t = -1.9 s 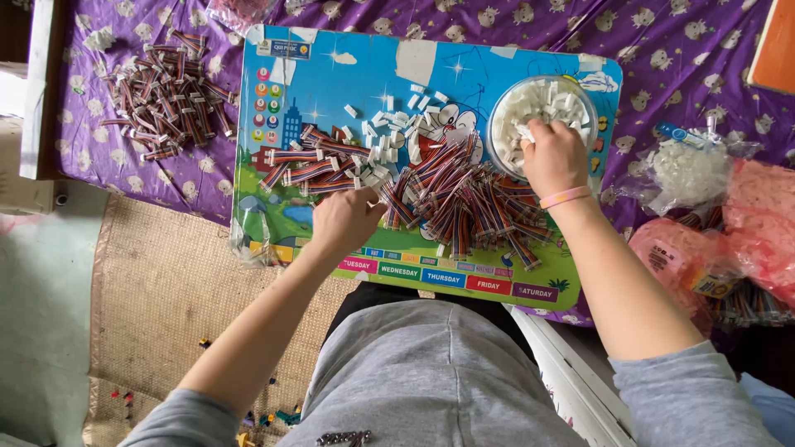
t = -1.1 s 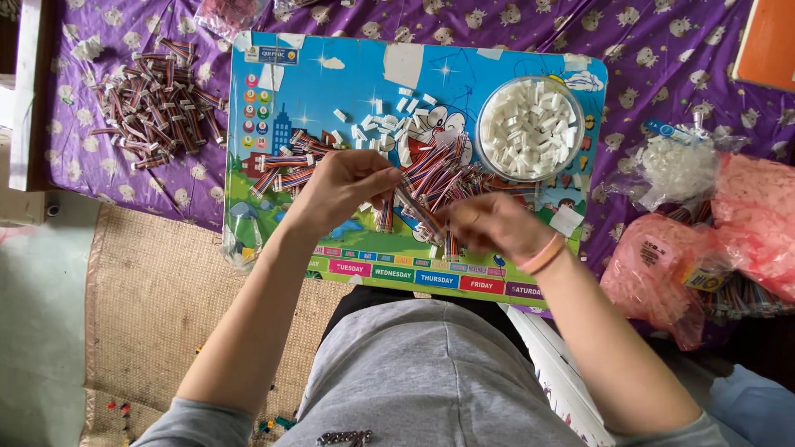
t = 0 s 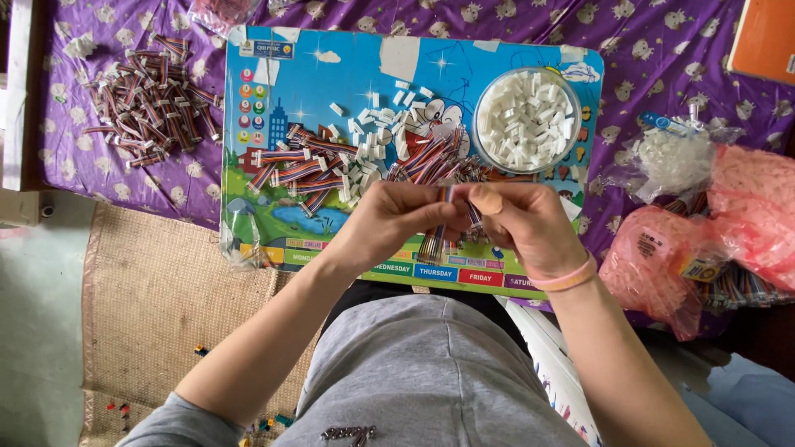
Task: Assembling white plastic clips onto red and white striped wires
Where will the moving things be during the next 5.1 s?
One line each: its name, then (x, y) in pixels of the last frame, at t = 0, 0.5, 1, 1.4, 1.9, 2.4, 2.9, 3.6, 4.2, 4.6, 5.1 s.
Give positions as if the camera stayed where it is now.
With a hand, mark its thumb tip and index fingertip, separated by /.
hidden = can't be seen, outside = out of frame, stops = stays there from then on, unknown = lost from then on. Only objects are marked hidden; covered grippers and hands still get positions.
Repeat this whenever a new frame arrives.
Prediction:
striped ribbon wire: (445, 217) (431, 203) (437, 221) (439, 235) (427, 239) (431, 242) (438, 244) (442, 244) (440, 239) (411, 220) (322, 149)
white plastic clip: hidden (477, 201) (459, 215) (461, 229) (464, 228) (463, 230) (463, 234) (454, 238) (454, 233) (424, 223) hidden
left hand: (462, 210)/(466, 224) (444, 191)/(453, 202) (447, 225)/(453, 232) (453, 243)/(456, 252) (445, 235)/(452, 239) (447, 240)/(452, 241) (447, 246)/(454, 245) (448, 239)/(450, 246) (437, 228)/(440, 232) (415, 217)/(414, 227) (390, 192)/(383, 191)
right hand: (472, 191)/(459, 205) (484, 175)/(450, 162) (467, 222)/(449, 215) (466, 230)/(455, 223) (478, 232)/(464, 218) (475, 234)/(463, 224) (473, 235)/(465, 227) (451, 240)/(451, 228) (455, 239)/(454, 225) (432, 227)/(429, 220) (434, 217)/(428, 217)

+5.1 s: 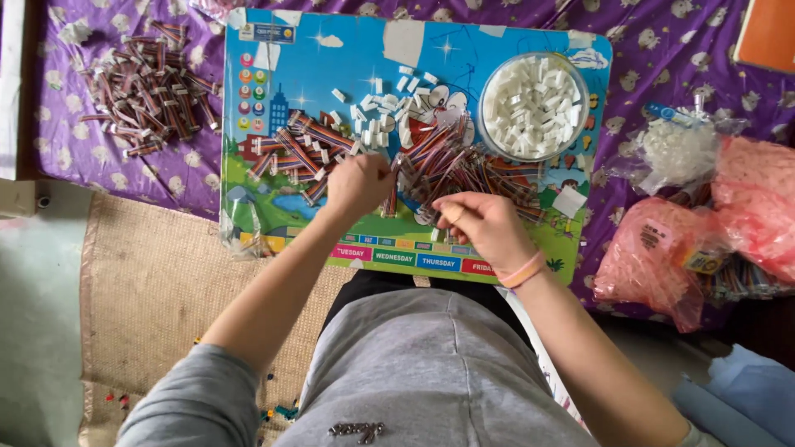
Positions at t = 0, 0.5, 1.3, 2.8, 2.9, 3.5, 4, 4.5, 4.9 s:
striped ribbon wire: (393, 189) (418, 190) (439, 176) (421, 220) (421, 221) (425, 240) (406, 236) stops
white plastic clip: hidden hidden hidden (478, 205) (474, 201) (465, 223) stops
left hand: (395, 180)/(388, 180) (428, 169)/(419, 183) (447, 164)/(461, 170) (448, 201)/(454, 208) (449, 201)/(456, 208) (459, 236)/(464, 235) (449, 231)/(451, 238) (449, 239)/(451, 240) (451, 232)/(454, 234)
right hand: (441, 204)/(434, 205) (428, 207)/(427, 215) (440, 215)/(449, 241) (485, 206)/(468, 179) (478, 211)/(464, 184) (466, 229)/(455, 213) (478, 222)/(462, 214) (474, 233)/(459, 215) (471, 230)/(463, 214)

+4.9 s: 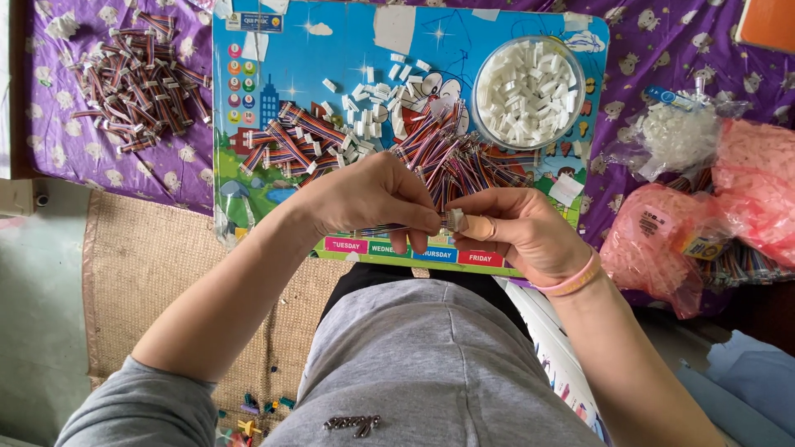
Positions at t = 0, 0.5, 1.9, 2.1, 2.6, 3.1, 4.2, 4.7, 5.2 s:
striped ribbon wire: (395, 228) (398, 229) (423, 216) (418, 213) (423, 215) (436, 214) (322, 142) stops
striped ribbon wire: hidden hidden hidden hidden hidden hidden (383, 192) (397, 182) (423, 162)
white plastic clip: (456, 220) (452, 219) (456, 205) (458, 207) (459, 207) (452, 213) (320, 114) stops
left hand: (438, 225)/(442, 228) (433, 233)/(442, 231) (447, 212)/(452, 224) (436, 190)/(442, 214) (435, 205)/(439, 222) (437, 210)/(439, 221) (381, 189)/(367, 195) (439, 187)/(420, 210) (431, 159)/(440, 180)
right hand: (460, 223)/(452, 206) (459, 219)/(453, 207) (459, 209)/(458, 196) (460, 208)/(456, 196) (460, 210)/(459, 197) (446, 218)/(448, 206) (437, 203)/(428, 203) (421, 214)/(416, 222) (433, 208)/(432, 234)

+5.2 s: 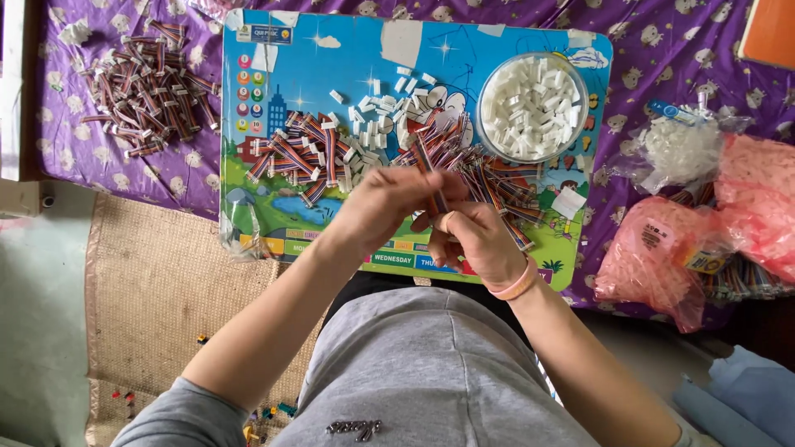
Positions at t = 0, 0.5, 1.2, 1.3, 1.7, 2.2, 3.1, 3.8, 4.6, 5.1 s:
striped ribbon wire: (429, 176) (428, 244) (422, 206) (420, 211) (434, 234) (417, 247) (403, 240) (406, 242) (422, 238) (425, 239)
white plastic clip: hidden hidden hidden (469, 209) (454, 212) (454, 226) (460, 230) (454, 233) stops
left hand: (437, 173)/(445, 195) (463, 222)/(472, 233) (437, 194)/(447, 203) (435, 203)/(444, 215) (448, 241)/(455, 245) (447, 244)/(453, 248) (440, 239)/(442, 245) (439, 244)/(446, 245) stops
right hand: (438, 221)/(436, 246) (445, 188)/(441, 192) (484, 201)/(459, 161) (470, 219)/(455, 163) (458, 217)/(451, 199) (464, 231)/(452, 218) (472, 233)/(457, 214) (461, 237)/(453, 223) stops

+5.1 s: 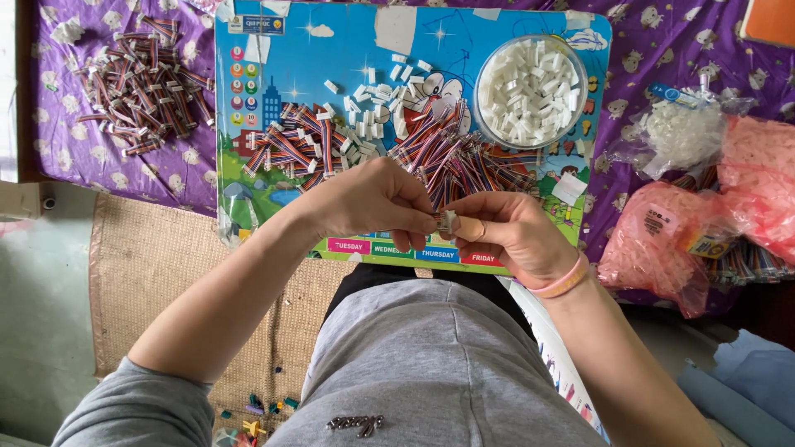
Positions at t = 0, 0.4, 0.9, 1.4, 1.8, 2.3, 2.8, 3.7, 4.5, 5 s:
striped ribbon wire: (422, 226) (428, 221) (429, 218) (435, 208) (431, 211) (416, 194) hidden hidden hidden hidden
striped ribbon wire: hidden hidden hidden hidden hidden hidden hidden (404, 174) (421, 163) (429, 172)
white plastic clip: (448, 222) (451, 214) (450, 217) (451, 204) (446, 210) (431, 193) hidden hidden hidden hidden
handful of white plastic clips: hidden hidden hidden hidden hidden hidden hidden (543, 115) (509, 167) (485, 206)
left hand: (430, 229)/(440, 228) (436, 226)/(443, 226) (436, 224)/(440, 226) (446, 210)/(446, 223) (438, 217)/(438, 232) (423, 195)/(422, 208) (410, 188)/(403, 195) (401, 147)/(408, 151) (459, 187)/(454, 172) (449, 173)/(458, 188)
right hand: (453, 224)/(448, 213) (455, 216)/(450, 204) (456, 221)/(452, 207) (448, 211)/(448, 197) (444, 215)/(443, 201) (442, 196)/(432, 183) (494, 115)/(513, 90) (552, 86)/(541, 68) (459, 191)/(446, 179) (439, 209)/(443, 207)

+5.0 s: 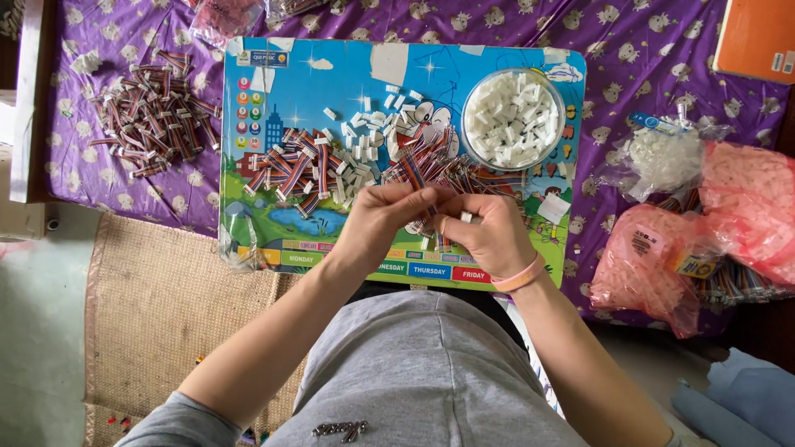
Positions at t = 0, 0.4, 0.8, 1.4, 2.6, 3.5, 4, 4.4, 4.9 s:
striped ribbon wire: (419, 186) (434, 242) (416, 234) (431, 234) (406, 237) (429, 235) (430, 224) (417, 222) (426, 226)
white plastic clip: hidden hidden hidden (469, 207) (457, 225) (454, 230) (448, 219) stops
handful of white plastic clips: (471, 219) (475, 219) (479, 220) (484, 220) (503, 242) (497, 237) (481, 223) hidden hidden
left hand: (436, 186)/(445, 200) (462, 218)/(468, 226) (451, 210)/(451, 222) (451, 234)/(454, 244) (441, 230)/(440, 242) (439, 238)/(443, 241) (439, 225)/(436, 236) (441, 196)/(437, 222) (443, 206)/(443, 223)
right hand: (429, 222)/(433, 220) (454, 196)/(444, 190) (447, 195)/(442, 196) (473, 197)/(455, 186) (469, 233)/(456, 216) (460, 229)/(454, 220) (446, 225)/(447, 216) (453, 219)/(451, 211) (456, 222)/(452, 212)

